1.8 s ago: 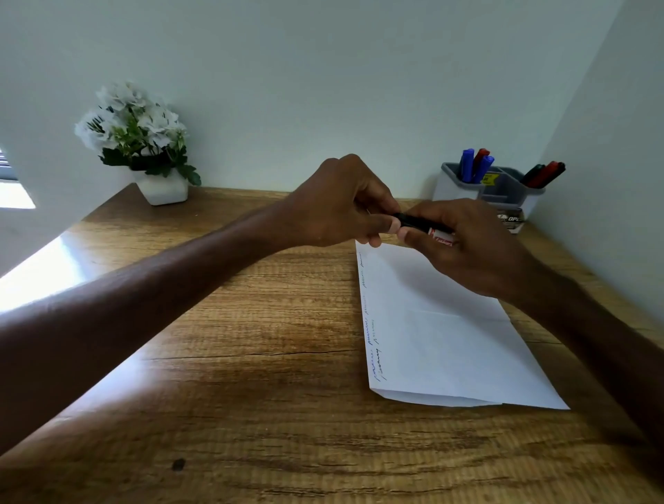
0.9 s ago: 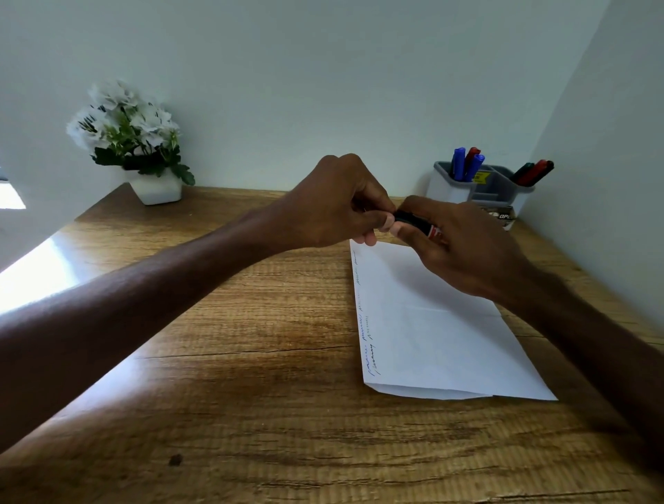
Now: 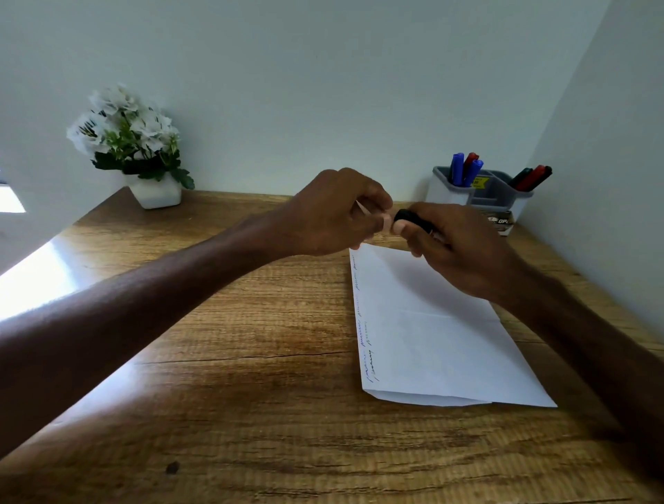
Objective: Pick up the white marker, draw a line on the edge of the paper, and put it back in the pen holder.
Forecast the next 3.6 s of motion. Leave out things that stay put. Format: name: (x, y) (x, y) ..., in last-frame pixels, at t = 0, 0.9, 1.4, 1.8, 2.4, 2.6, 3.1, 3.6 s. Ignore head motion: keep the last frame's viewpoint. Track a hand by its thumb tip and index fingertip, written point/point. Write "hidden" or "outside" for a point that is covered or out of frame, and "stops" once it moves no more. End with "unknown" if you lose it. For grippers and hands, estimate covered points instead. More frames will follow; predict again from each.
white whiteboard marker: (440, 237) (429, 246) (422, 250) (439, 252) (433, 231) (433, 236) (412, 269) (407, 270)
black marker cap: (412, 218) (413, 234) (381, 217) (358, 204) (344, 197) (339, 192) (361, 233) (361, 239)
left hand: (384, 215)/(389, 208) (397, 228)/(396, 228) (387, 234)/(388, 210) (351, 204)/(352, 216) (342, 191)/(341, 219) (364, 207)/(344, 219) (367, 290)/(372, 247) (366, 297)/(374, 256)
right hand: (398, 219)/(397, 233) (385, 236)/(396, 238) (373, 251)/(388, 202) (424, 227)/(404, 233) (397, 218)/(370, 229) (391, 234)/(380, 251) (386, 308)/(372, 288) (373, 303)/(372, 302)

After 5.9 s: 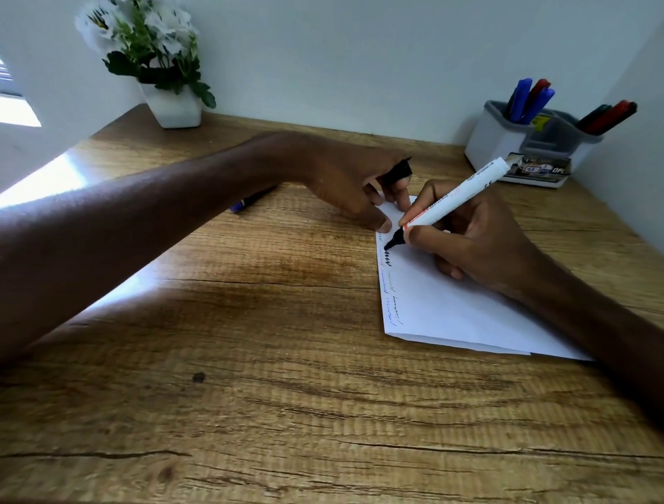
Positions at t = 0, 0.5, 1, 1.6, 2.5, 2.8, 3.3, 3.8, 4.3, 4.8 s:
white whiteboard marker: (452, 201) (470, 190) (516, 156) (513, 157) (506, 150) (504, 157) (492, 150) (477, 182) (586, 115) (655, 58)
black marker cap: hidden hidden (408, 172) (412, 170) (427, 164) (428, 170) (421, 142) (463, 130) (635, 69) outside
right hand: (404, 233)/(409, 232) (418, 216)/(421, 213) (469, 161)/(453, 154) (469, 162)/(459, 156) (478, 151)/(469, 150) (476, 157)/(465, 146) (475, 155)/(472, 126) (468, 161)/(490, 123) (608, 92)/(643, 39) outside

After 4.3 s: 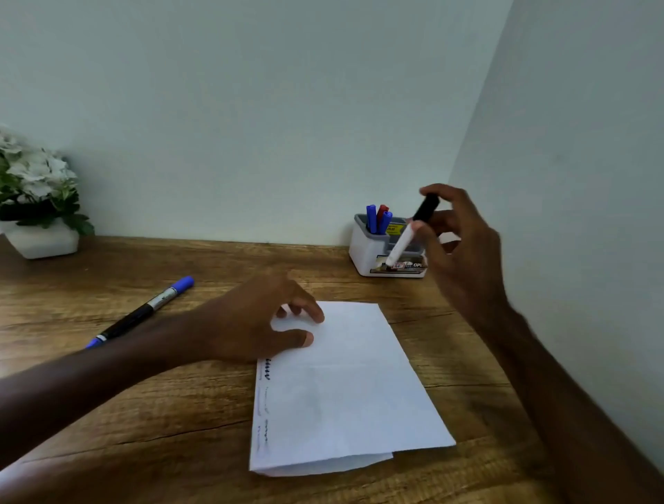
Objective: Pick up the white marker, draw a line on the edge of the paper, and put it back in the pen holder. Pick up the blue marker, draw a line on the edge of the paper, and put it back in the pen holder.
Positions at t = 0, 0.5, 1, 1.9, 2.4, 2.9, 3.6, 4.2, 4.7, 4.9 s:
white whiteboard marker: (406, 238) (443, 195) (431, 213) (418, 227) stops
black marker cap: (425, 208) (465, 176) (447, 194) (427, 220) stops
blue marker with black and silver barrel: (142, 312) (142, 312) (142, 312) (142, 312) (142, 312) (142, 310) (286, 295) (312, 273) stops
blue marker cap: (183, 284) (183, 284) (183, 284) (183, 284) (183, 284) (217, 269) (270, 246) (294, 263) (297, 264) (299, 265)
left hand: (316, 334)/(328, 319) (312, 337)/(324, 324) (311, 337)/(324, 323) (311, 335)/(324, 322) (297, 313)/(304, 310) (188, 285)/(177, 266) (269, 246)/(279, 240) (279, 252)/(287, 247) (279, 254)/(288, 249) (284, 252)/(288, 251)
right hand: (415, 221)/(424, 190) (470, 175)/(471, 163) (453, 192)/(450, 181) (457, 198)/(449, 191) (331, 264)/(317, 270) (278, 317)/(261, 324) (290, 255)/(266, 281) (287, 266)/(280, 276) (284, 264)/(280, 275) (282, 265)/(284, 273)

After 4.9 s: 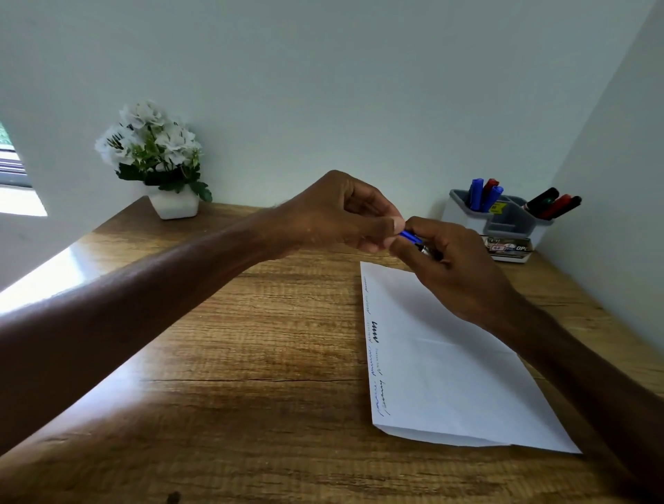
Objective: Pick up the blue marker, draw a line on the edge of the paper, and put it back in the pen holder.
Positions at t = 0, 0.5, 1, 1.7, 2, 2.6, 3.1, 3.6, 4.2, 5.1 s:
blue marker with black and silver barrel: (428, 250) (426, 272) (413, 266) (432, 243) (437, 260) (424, 287) (416, 290) (413, 291) (411, 288) (409, 283)
blue marker cap: (411, 238) (393, 261) (366, 252) (356, 228) (356, 223) (374, 249) (371, 250) stops
left hand: (395, 224)/(396, 223) (397, 268)/(394, 265) (363, 256)/(353, 262) (357, 235)/(351, 252) (371, 237)/(352, 246) (372, 289)/(371, 270) (366, 294)/(372, 270) (364, 295)/(365, 271) (365, 296)/(369, 273) (356, 285)/(364, 266)
right hand: (391, 237)/(388, 246) (383, 266)/(401, 274) (414, 251)/(398, 250) (411, 250)/(390, 229) (401, 258)/(384, 266) (394, 308)/(379, 297) (387, 308)/(386, 309) (382, 312)/(386, 311) (384, 306)/(385, 309) (382, 302)/(381, 302)

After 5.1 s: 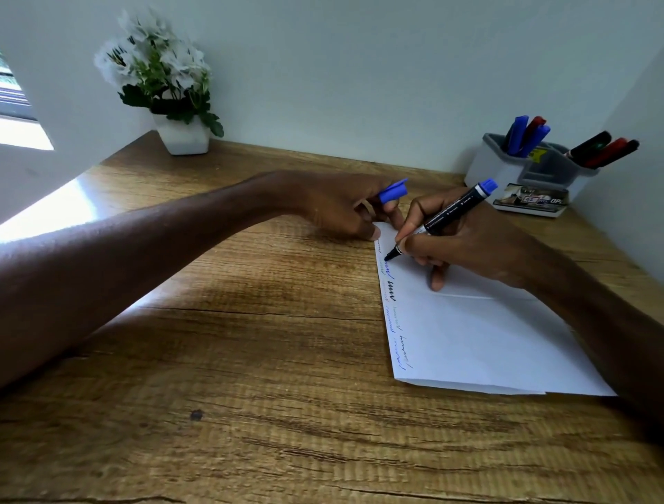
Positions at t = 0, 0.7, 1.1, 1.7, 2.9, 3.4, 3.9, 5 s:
blue marker with black and silver barrel: (443, 218) (441, 216) (445, 213) (512, 163) (491, 165) (489, 152) (587, 151) (580, 143)
blue marker cap: (393, 192) (393, 193) (393, 193) (399, 170) (421, 173) (427, 143) (602, 99) (603, 124)
left hand: (375, 229)/(385, 210) (376, 232)/(390, 214) (378, 230)/(389, 215) (400, 179)/(390, 191) (426, 177)/(421, 207) (438, 152)/(438, 148) (534, 165)/(525, 157) (488, 247)/(498, 235)
right hand: (404, 246)/(403, 246) (404, 243)/(402, 242) (404, 235)/(402, 234) (471, 166)/(454, 166) (461, 171)/(451, 174) (483, 152)/(477, 137) (582, 126)/(593, 91) (618, 132)/(621, 97)

